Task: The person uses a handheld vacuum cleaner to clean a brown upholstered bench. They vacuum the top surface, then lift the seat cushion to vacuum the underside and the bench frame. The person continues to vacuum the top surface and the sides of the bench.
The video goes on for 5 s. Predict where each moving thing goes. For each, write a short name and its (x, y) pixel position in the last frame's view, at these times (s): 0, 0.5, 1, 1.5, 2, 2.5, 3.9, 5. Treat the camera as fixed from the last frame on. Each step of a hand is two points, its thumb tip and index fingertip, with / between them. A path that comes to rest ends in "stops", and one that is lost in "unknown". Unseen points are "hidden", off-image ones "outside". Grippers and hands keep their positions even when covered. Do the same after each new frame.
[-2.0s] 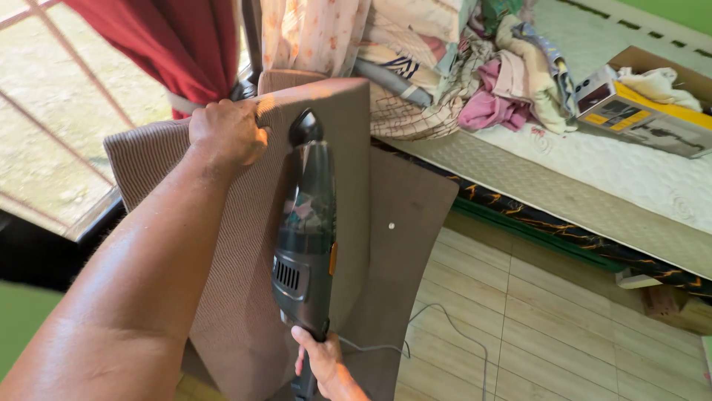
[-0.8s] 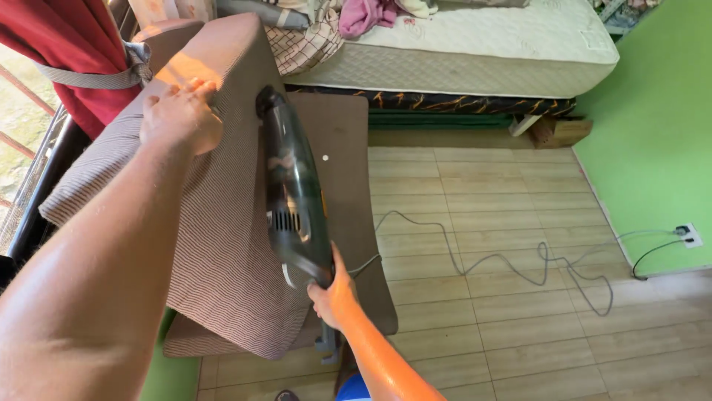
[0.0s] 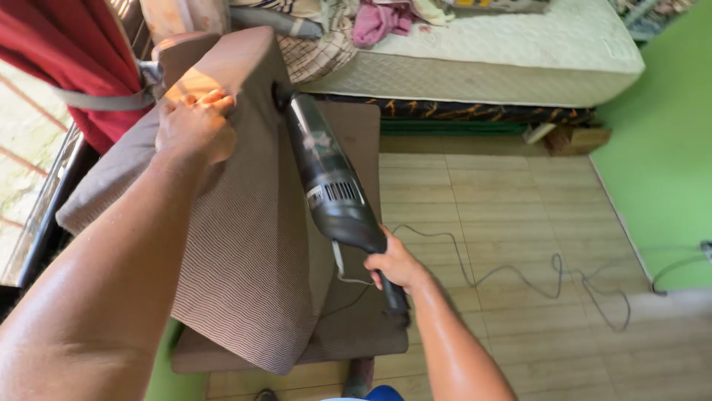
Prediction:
black handheld vacuum cleaner: (334, 185) (314, 160) (354, 217) (345, 162) (336, 225) (318, 147) (328, 239) (334, 219)
brown striped seat cushion: (222, 200) (222, 206) (254, 194) (258, 195) (218, 198) (214, 192) (196, 195) (187, 206)
left hand: (217, 132)/(230, 102) (221, 143)/(226, 119) (258, 104)/(238, 75) (277, 118)/(267, 103) (258, 110)/(249, 100) (251, 107)/(243, 98) (234, 125)/(210, 94) (237, 135)/(208, 100)
right hand: (365, 262)/(364, 222) (346, 239)/(344, 209) (391, 308)/(384, 262) (367, 244)/(365, 219) (373, 314)/(367, 268) (342, 235)/(343, 209) (362, 316)/(358, 281) (377, 288)/(365, 257)

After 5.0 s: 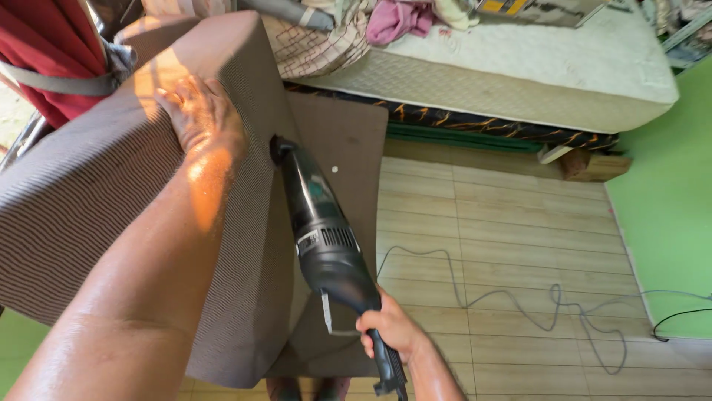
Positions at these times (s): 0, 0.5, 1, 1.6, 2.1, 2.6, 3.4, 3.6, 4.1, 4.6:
black handheld vacuum cleaner: (324, 234) (314, 140) (336, 150) (340, 163) (323, 170) (322, 166) (322, 162) (332, 185) (335, 195) (320, 193)
brown striped seat cushion: (167, 200) (160, 203) (226, 172) (209, 162) (198, 173) (198, 157) (218, 150) (212, 156) (202, 163) (205, 161)
left hand: (231, 129)/(204, 87) (228, 109)/(205, 77) (243, 71)/(211, 64) (216, 87)/(196, 99) (211, 89)/(179, 61) (249, 95)/(220, 52) (260, 104)/(247, 56) (263, 98)/(251, 59) (272, 115)/(278, 63) (261, 123)/(273, 70)
right hand: (359, 319)/(353, 280) (347, 213)/(344, 189) (370, 216)/(360, 193) (365, 233)/(362, 204) (339, 238)/(339, 217) (330, 231)/(335, 211) (327, 231)/(333, 209) (331, 247)/(338, 232) (335, 249)/(341, 238) (317, 257)/(326, 237)

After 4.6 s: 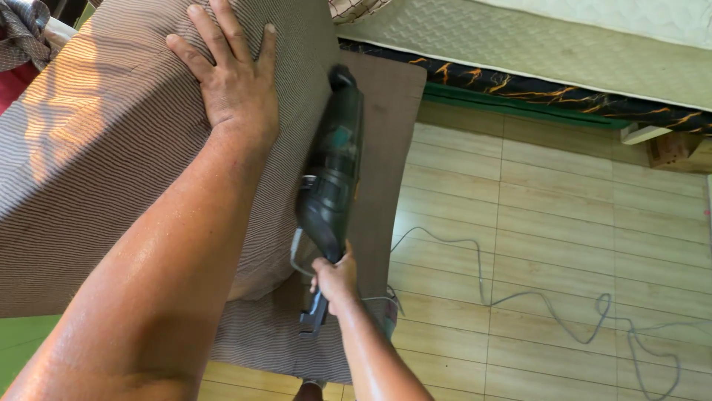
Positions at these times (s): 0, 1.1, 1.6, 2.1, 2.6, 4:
black handheld vacuum cleaner: (328, 184) (337, 181) (344, 215) (360, 214) (313, 206) (329, 230)
brown striped seat cushion: (178, 145) (184, 134) (199, 146) (207, 132) (207, 141) (218, 145)
left hand: (253, 95)/(268, 22) (249, 99)/(267, 19) (244, 105)/(269, 16) (263, 90)/(282, 19) (249, 79)/(256, 12) (249, 94)/(258, 5)
right hand: (315, 261)/(331, 236) (324, 258)/(342, 227) (328, 284)/(345, 261) (346, 265)/(351, 261) (288, 297)/(316, 261) (299, 304)/(318, 282)

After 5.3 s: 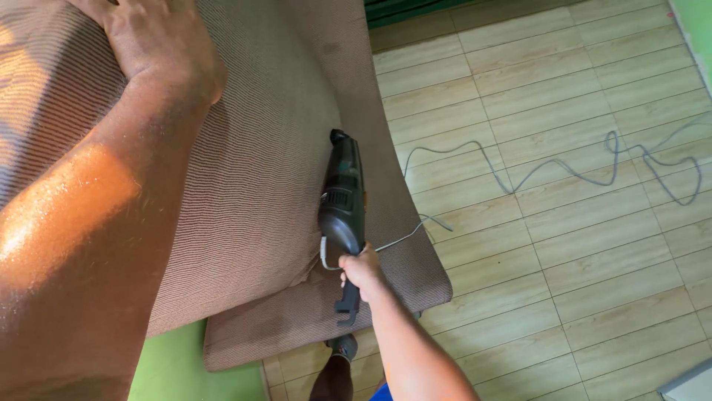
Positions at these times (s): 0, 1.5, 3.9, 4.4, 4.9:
black handheld vacuum cleaner: (342, 200) (344, 183) (308, 267) (311, 233) (290, 293)
brown striped seat cushion: hidden (201, 147) hidden hidden (153, 241)
right hand: (341, 262)/(348, 247) (348, 250)/(353, 239) (308, 341)/(315, 337) (312, 270)/(316, 274) (294, 348)/(301, 352)

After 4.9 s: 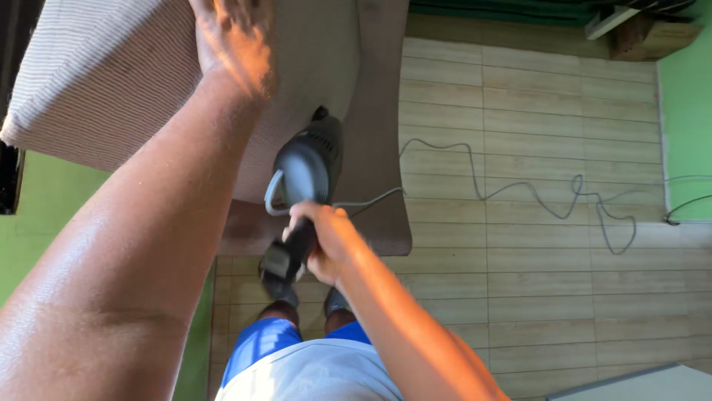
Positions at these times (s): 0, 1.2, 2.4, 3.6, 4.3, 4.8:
black handheld vacuum cleaner: (307, 162) (254, 184) (250, 198) (223, 188) (269, 175) (204, 196)
brown striped seat cushion: (200, 78) (134, 55) (141, 56) (137, 56) (137, 56) (147, 43)
left hand: (261, 52)/outside (211, 37)/outside (206, 42)/(189, 9) (214, 37)/(192, 11) (226, 44)/(211, 8) (247, 65)/(214, 7)
right hand: (296, 208)/(301, 214) (243, 243)/(241, 249) (228, 252)/(230, 256) (204, 235)/(204, 245) (254, 193)/(256, 198) (191, 229)/(193, 237)

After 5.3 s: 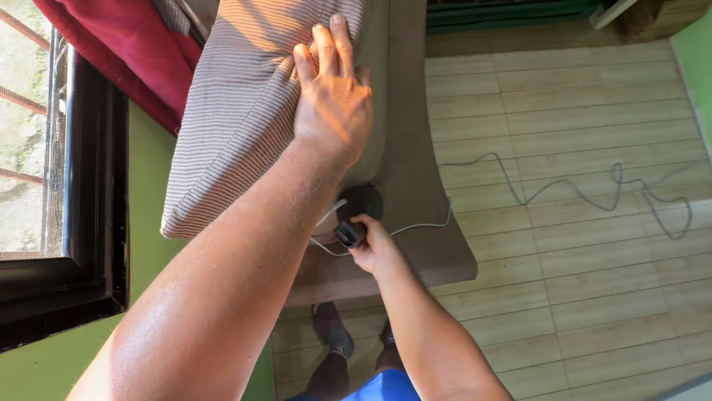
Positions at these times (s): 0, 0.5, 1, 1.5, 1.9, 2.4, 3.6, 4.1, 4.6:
black handheld vacuum cleaner: (359, 206) (350, 240) (372, 180) (356, 212) (367, 199) (420, 149) (454, 242) (425, 326) (498, 358)
brown striped seat cushion: (273, 106) (275, 115) (282, 111) (283, 115) (285, 116) (306, 121) (370, 388) outside outside
left hand: (356, 100)/(342, 69) (357, 100)/(345, 50) (365, 96)/(346, 53) (365, 92)/(349, 40) (345, 42)/(329, 15) (345, 58)/(337, 50) (308, 305)/(254, 335) outside outside
right hand: (352, 218)/(351, 221) (334, 320)/(341, 317) (356, 223)/(358, 225) (333, 318)/(347, 282) (353, 314)/(365, 276) (428, 235)/(430, 209) (505, 302)/(487, 273) (495, 377)/(469, 344) (596, 381)/(556, 342)

